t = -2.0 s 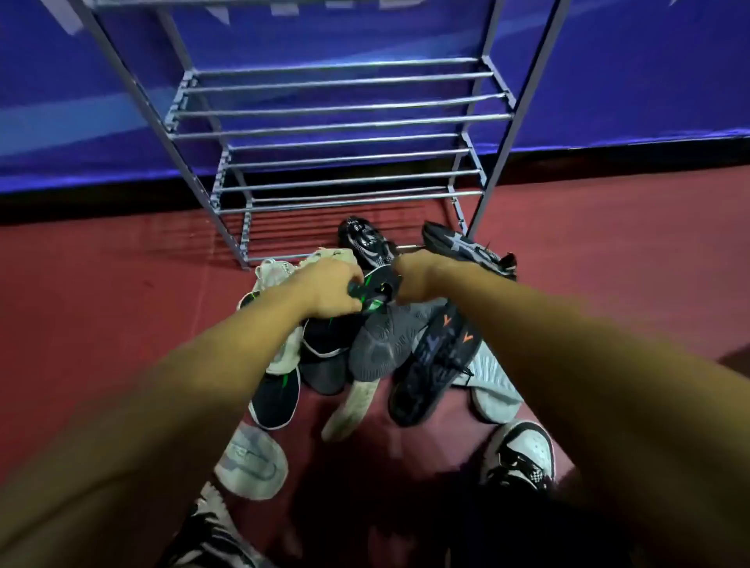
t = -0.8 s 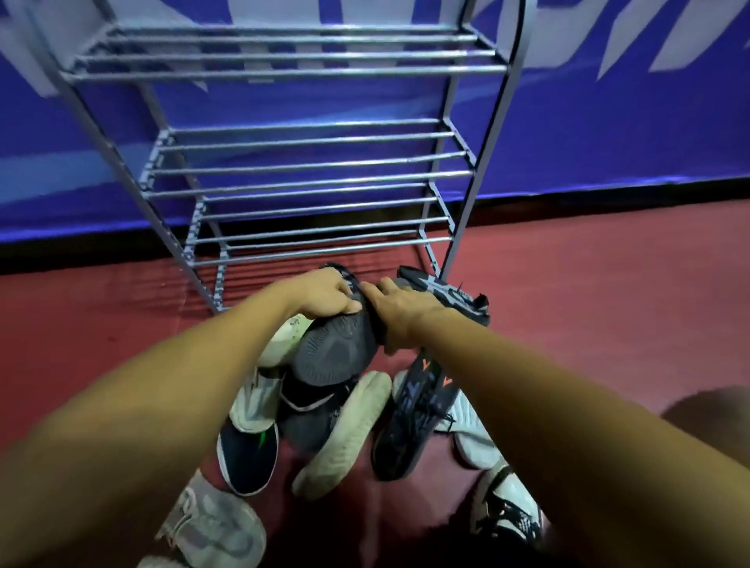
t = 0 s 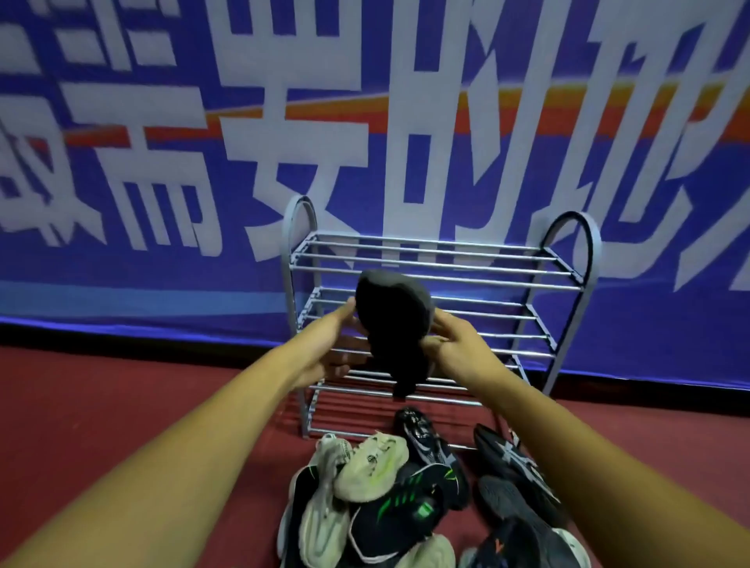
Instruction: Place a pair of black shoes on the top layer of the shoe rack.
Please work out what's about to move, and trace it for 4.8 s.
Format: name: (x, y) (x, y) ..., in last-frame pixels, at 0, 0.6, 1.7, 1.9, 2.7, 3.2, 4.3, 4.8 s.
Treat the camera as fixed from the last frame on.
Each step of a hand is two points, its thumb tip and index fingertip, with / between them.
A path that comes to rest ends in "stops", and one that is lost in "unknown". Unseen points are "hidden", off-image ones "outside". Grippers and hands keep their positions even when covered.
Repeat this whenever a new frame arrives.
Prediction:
black shoe with red tabs: (394, 326) (387, 264) (316, 248) stops
black shoe with red tabs: (516, 511) (516, 511) (516, 511) (516, 511) (516, 511) (516, 511) (529, 510) (505, 456)
left hand: (362, 305)/(367, 336) (374, 319)/(367, 300) (301, 265)/(293, 256) (305, 269)/(294, 260) (454, 424)/(438, 426) (470, 492)/(467, 478) (535, 522)/(516, 514) (503, 427)/(484, 440)
right hand: (419, 343)/(402, 320) (402, 291)/(399, 278) (322, 281)/(329, 259) (319, 296)/(325, 262) (509, 460)/(508, 458) (539, 517)/(548, 522) (536, 521)/(549, 523) (509, 479)/(519, 458)

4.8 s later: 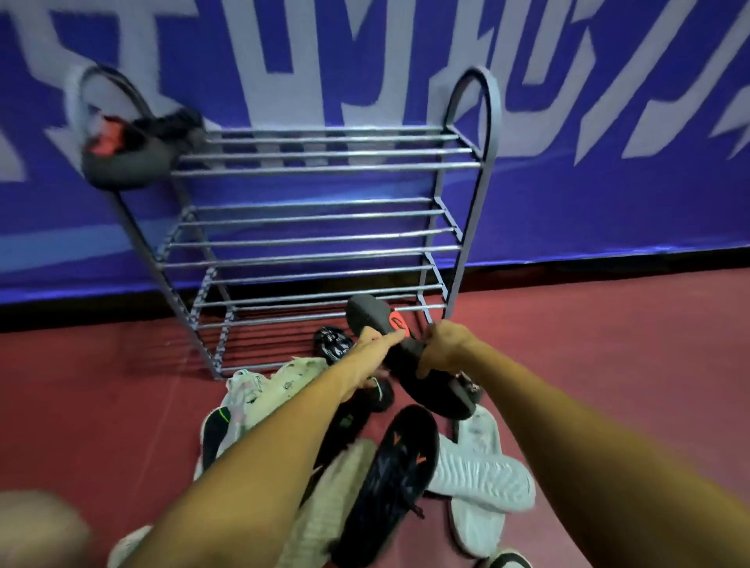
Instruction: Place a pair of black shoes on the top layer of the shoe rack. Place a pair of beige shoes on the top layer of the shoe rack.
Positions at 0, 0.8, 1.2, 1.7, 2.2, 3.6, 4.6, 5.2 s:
black shoe with red tabs: (410, 357) (229, 238) (215, 185) (220, 165) (234, 156) (219, 146) stops
left hand: (405, 328)/(389, 345) (186, 186)/(186, 205) (154, 154)/(175, 163) (151, 121)/(175, 133) (195, 171)/(190, 155) (197, 202)/(189, 193) (251, 373)/(256, 371) (253, 432)/(265, 403)
right hand: (415, 378)/(426, 355) (218, 245)/(189, 226) (199, 192)/(245, 191) (227, 198)/(216, 184) (249, 186)/(246, 164) (237, 207)/(241, 186) (289, 362)/(287, 368) (297, 423)/(295, 400)

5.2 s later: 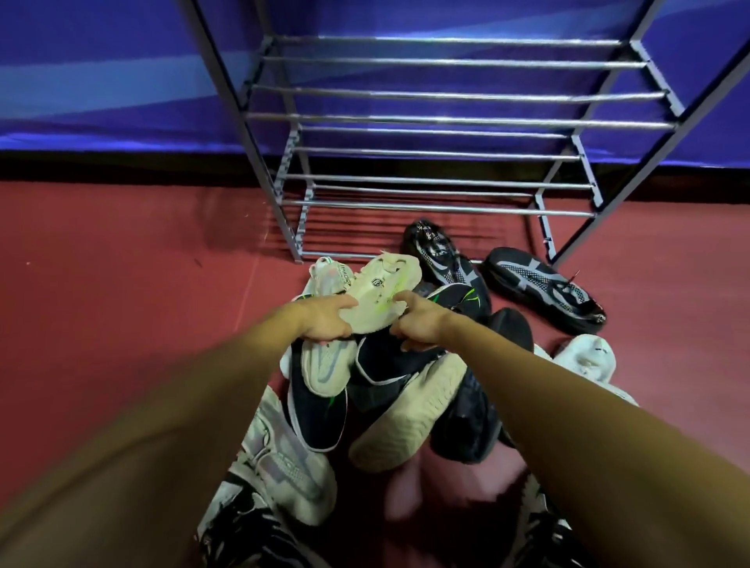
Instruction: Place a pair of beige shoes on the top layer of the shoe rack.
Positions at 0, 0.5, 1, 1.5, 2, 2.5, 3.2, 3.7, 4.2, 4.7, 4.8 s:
beige sneaker with lime accents: (380, 292) (375, 282) (409, 168) (400, 95) (404, 37) outside outside outside outside stops
left hand: (346, 331)/(356, 301) (353, 305)/(363, 296) (368, 138)/(367, 116) (396, 122)/(389, 85) outside (367, 43)/(383, 73) outside outside outside outside outside
right hand: (394, 330)/(389, 303) (383, 293)/(388, 277) (404, 126)/(422, 123) outside/(443, 6) (383, 118)/(429, 89) outside/(427, 33) outside outside outside outside outside

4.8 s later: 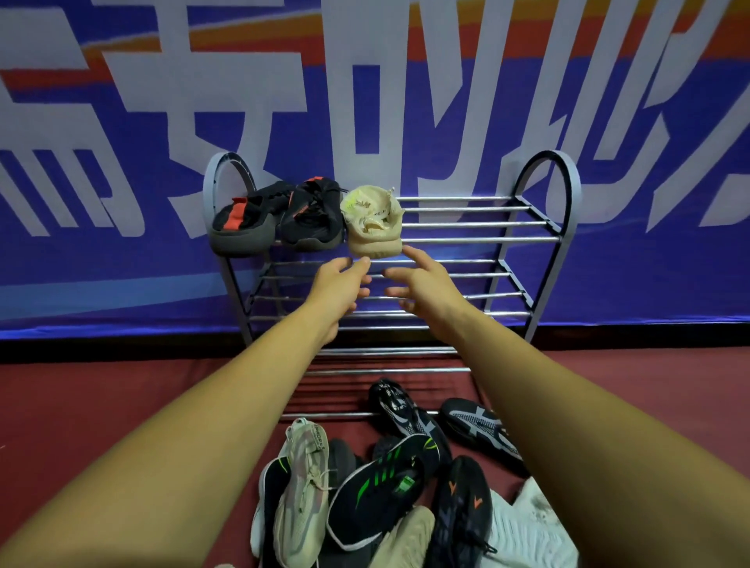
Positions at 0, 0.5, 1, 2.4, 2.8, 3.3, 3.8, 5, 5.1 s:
beige sneaker with lime accents: (404, 539) (404, 539) (404, 539) (383, 560) (393, 492) (392, 371) (409, 332) (402, 254) (406, 248)
left hand: (366, 258)/(362, 260) (371, 345)/(373, 348) (372, 483)/(369, 485) (396, 510)/(395, 506) (402, 435)/(395, 450) (393, 329)/(385, 330) (377, 302)/(378, 312) (313, 230)/(321, 256) (311, 230)/(320, 245)
right hand: (390, 272)/(394, 248) (395, 332)/(390, 331) (380, 449)/(375, 447) (405, 521)/(395, 516) (419, 450)/(406, 442) (434, 391)/(396, 337) (433, 327)/(421, 320) (463, 253)/(455, 263) (457, 260)/(451, 265)

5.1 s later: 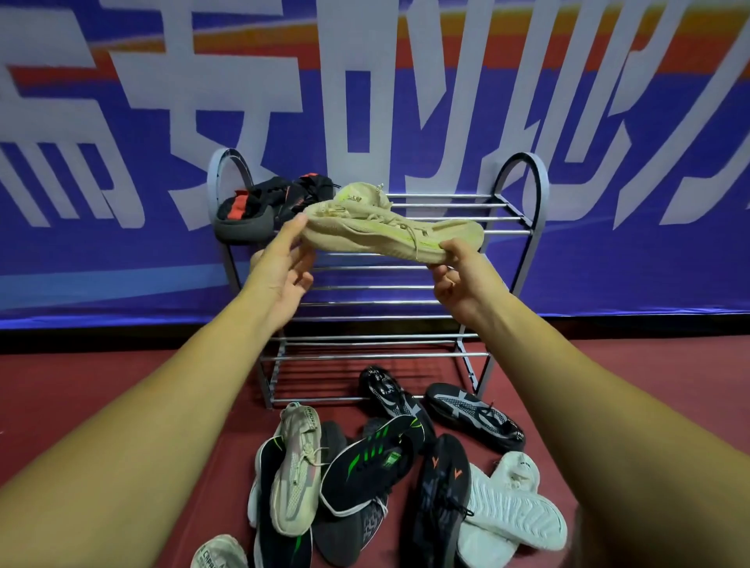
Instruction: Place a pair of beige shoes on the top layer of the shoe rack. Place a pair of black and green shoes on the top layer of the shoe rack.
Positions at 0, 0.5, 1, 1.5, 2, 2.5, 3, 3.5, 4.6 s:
beige sneaker with lime accents: (393, 234) (371, 215) (396, 189) (423, 213) (415, 212) (410, 211) stops
left hand: (309, 218)/(317, 233) (378, 222)/(355, 214) (400, 224)/(388, 207) (424, 240)/(406, 218) (422, 239)/(421, 224) (412, 256)/(397, 222) (401, 330)/(397, 313) (378, 413)/(381, 407) (345, 469)/(357, 450)
right hand: (438, 248)/(433, 251) (442, 232)/(431, 244) (415, 250)/(420, 233) (434, 239)/(439, 233) (429, 231)/(442, 231) (429, 228)/(440, 226) (431, 305)/(432, 302) (401, 402)/(401, 405) (379, 457)/(377, 463)

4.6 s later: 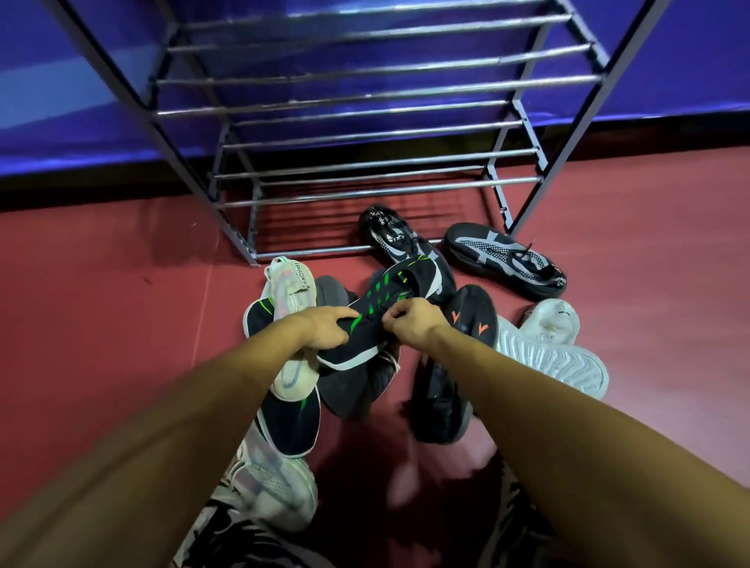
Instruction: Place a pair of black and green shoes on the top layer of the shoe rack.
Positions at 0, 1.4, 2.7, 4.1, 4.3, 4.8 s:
black sneaker with green stripes: (377, 313) outside outside outside outside hidden
left hand: (346, 335)/(360, 311) outside outside (318, 191)/(314, 159) (259, 271)/(259, 242) (252, 364)/(264, 336)
right hand: (387, 320)/(384, 327) outside outside (372, 148)/(384, 124) (337, 243)/(345, 244) (301, 346)/(311, 345)

